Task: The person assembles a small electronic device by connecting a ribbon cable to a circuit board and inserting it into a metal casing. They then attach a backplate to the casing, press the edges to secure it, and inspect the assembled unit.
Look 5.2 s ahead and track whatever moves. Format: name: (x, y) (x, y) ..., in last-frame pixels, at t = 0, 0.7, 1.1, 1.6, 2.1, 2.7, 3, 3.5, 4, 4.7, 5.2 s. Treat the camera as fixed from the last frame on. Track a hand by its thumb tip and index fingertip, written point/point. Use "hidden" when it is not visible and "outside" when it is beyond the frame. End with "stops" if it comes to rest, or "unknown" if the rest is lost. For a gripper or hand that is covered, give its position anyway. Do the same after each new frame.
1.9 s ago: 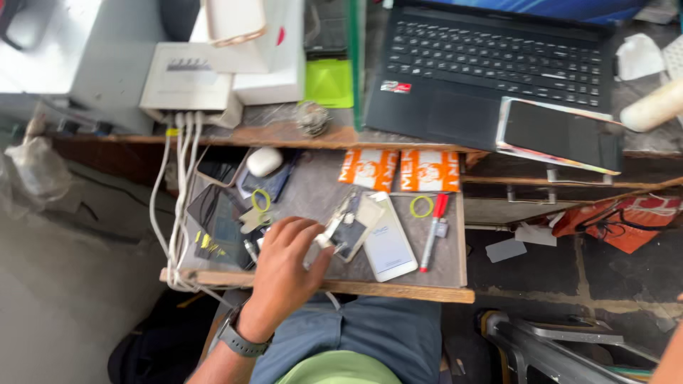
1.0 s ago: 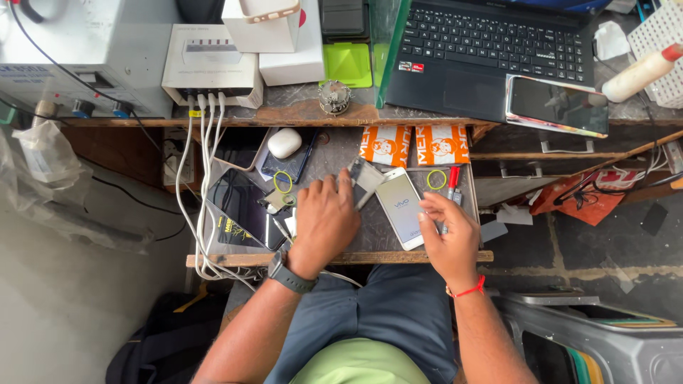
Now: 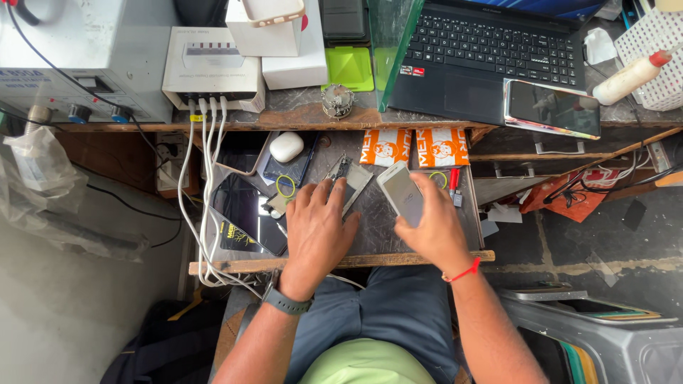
white Vivo phone with open back and yellow battery label: (408, 198) (429, 200) (446, 198) (439, 201) (428, 201) (405, 189) (392, 182) (398, 180) stops
small black plastic phone module: hidden hidden hidden (356, 180) (355, 175) (359, 180) (370, 179) (375, 178) stops
left hand: (355, 217)/(341, 178) (334, 188)/(321, 184) (336, 182)/(335, 184) (350, 191)/(354, 174) (344, 180)/(345, 169) (344, 175)/(355, 171) (348, 180)/(356, 177) (352, 177)/(351, 172) (352, 176)/(348, 171) (361, 197)/(358, 189) (367, 194)/(362, 191)
right hand: (401, 220)/(416, 177) (428, 199)/(421, 173) (427, 198)/(425, 179) (419, 204)/(451, 161) (414, 204)/(437, 163) (390, 197)/(389, 185) (379, 184)/(383, 194) (387, 185)/(393, 185) (385, 187)/(389, 186) (384, 189)/(387, 189) (388, 188)/(387, 195)

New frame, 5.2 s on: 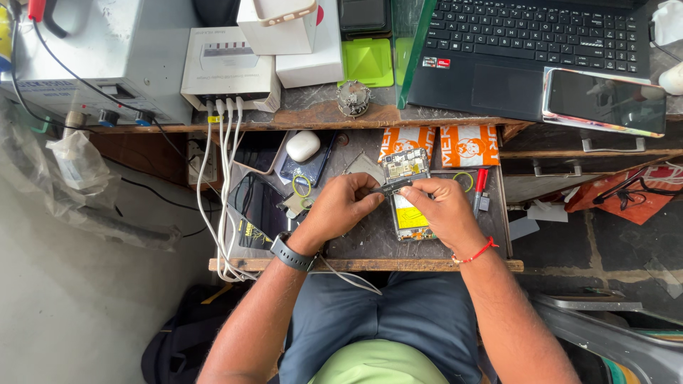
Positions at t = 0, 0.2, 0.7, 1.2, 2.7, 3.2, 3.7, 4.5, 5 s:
right hand: (403, 193)/(403, 200) (406, 191)/(409, 203) (405, 192)/(410, 207) (411, 188)/(407, 198) (414, 186)/(407, 187) (414, 187)/(407, 189) (417, 186)/(410, 185) (411, 185)/(403, 189) (412, 185)/(402, 188)

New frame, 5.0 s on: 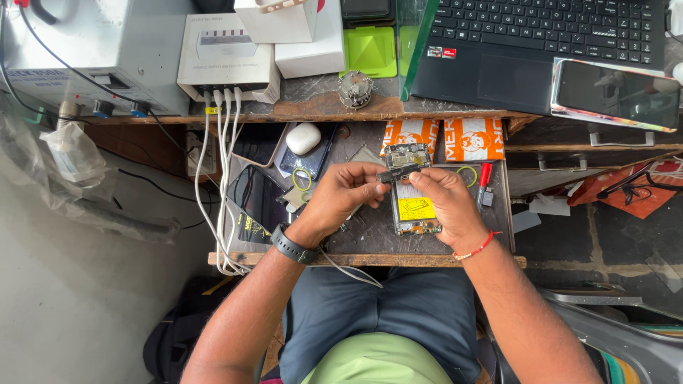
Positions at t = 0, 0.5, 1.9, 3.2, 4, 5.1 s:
left hand: (382, 187)/(387, 180) (376, 187)/(375, 181) (380, 188)/(387, 179) (375, 181)/(375, 185) (365, 173)/(369, 160) (389, 202)/(375, 182)

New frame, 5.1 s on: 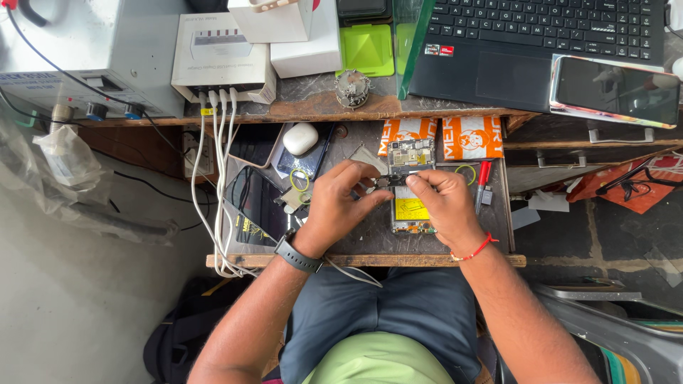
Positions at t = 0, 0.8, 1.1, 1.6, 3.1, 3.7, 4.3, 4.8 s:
small black plastic phone module: (396, 180) (400, 178) (399, 180) (401, 172) (403, 179) (410, 171) stops
left hand: (388, 197)/(374, 178) (378, 184)/(379, 171) (383, 186)/(379, 177) (381, 183)/(372, 177) (375, 177)/(374, 173) (392, 206)/(391, 198) (383, 184)/(377, 176) (378, 181)/(377, 177)

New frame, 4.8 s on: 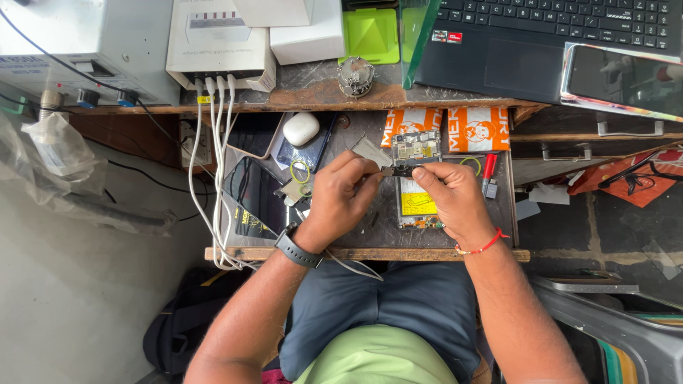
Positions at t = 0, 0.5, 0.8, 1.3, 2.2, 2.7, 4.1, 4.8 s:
white Vivo phone with open back and yellow battery label: (419, 180) (418, 182) (431, 175) (417, 184) (425, 170) (426, 168) (456, 126) (460, 127)
metal phone backplate: (359, 166) (359, 166) (359, 166) (359, 166) (359, 166) (359, 166) (357, 176) (374, 169)
small black plastic phone module: (406, 171) (405, 170) (420, 161) (406, 177) (422, 213) (417, 209) (425, 166) (427, 165)
left hand: (377, 178)/(376, 174) (377, 174)/(372, 175) (362, 167)/(359, 171) (389, 185)/(389, 172) (396, 228)/(411, 215) (406, 215)/(402, 196) (364, 168)/(356, 143) (365, 177)/(372, 138)
right hand: (416, 174)/(409, 176) (418, 176)/(409, 179) (434, 166)/(425, 167) (412, 182)/(408, 182) (434, 175)/(466, 116) (435, 170)/(454, 119) (432, 177)/(454, 125) (436, 173)/(457, 129)

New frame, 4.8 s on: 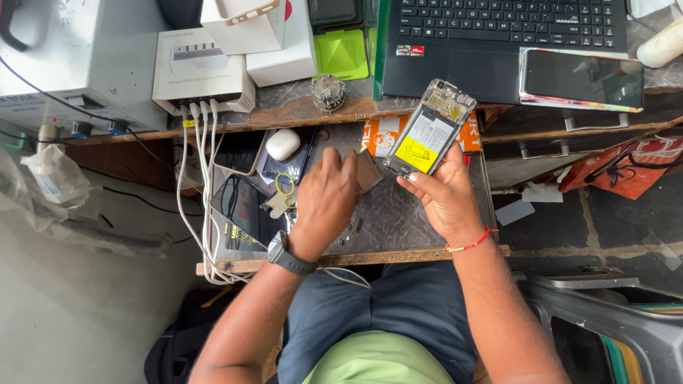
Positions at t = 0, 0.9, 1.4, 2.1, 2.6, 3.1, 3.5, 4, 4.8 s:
white Vivo phone with open back and yellow battery label: (430, 131) (461, 126) (458, 129) (427, 139) (409, 143) (413, 145) (414, 145) (418, 147) (404, 162)
metal phone backplate: (357, 178) (372, 204) (360, 189) (415, 141) (410, 139) (413, 144) (414, 143) (418, 147) (404, 162)
small black plastic phone module: (404, 170) (423, 159) (420, 160) hidden hidden hidden hidden hidden (399, 195)
left hand: (348, 186)/(350, 148) (372, 220)/(386, 196) (357, 194)/(366, 177) (427, 166)/(432, 138) (419, 170)/(414, 126) (427, 172)/(417, 128) (422, 170)/(417, 126) (404, 152)/(400, 116) (387, 149)/(386, 147)
right hand: (413, 176)/(428, 134) (430, 164)/(455, 128) (429, 166)/(461, 122) (429, 163)/(437, 130) (418, 173)/(420, 133) (434, 157)/(416, 129) (429, 156)/(416, 129) (431, 154)/(418, 129) (416, 156)/(402, 145)

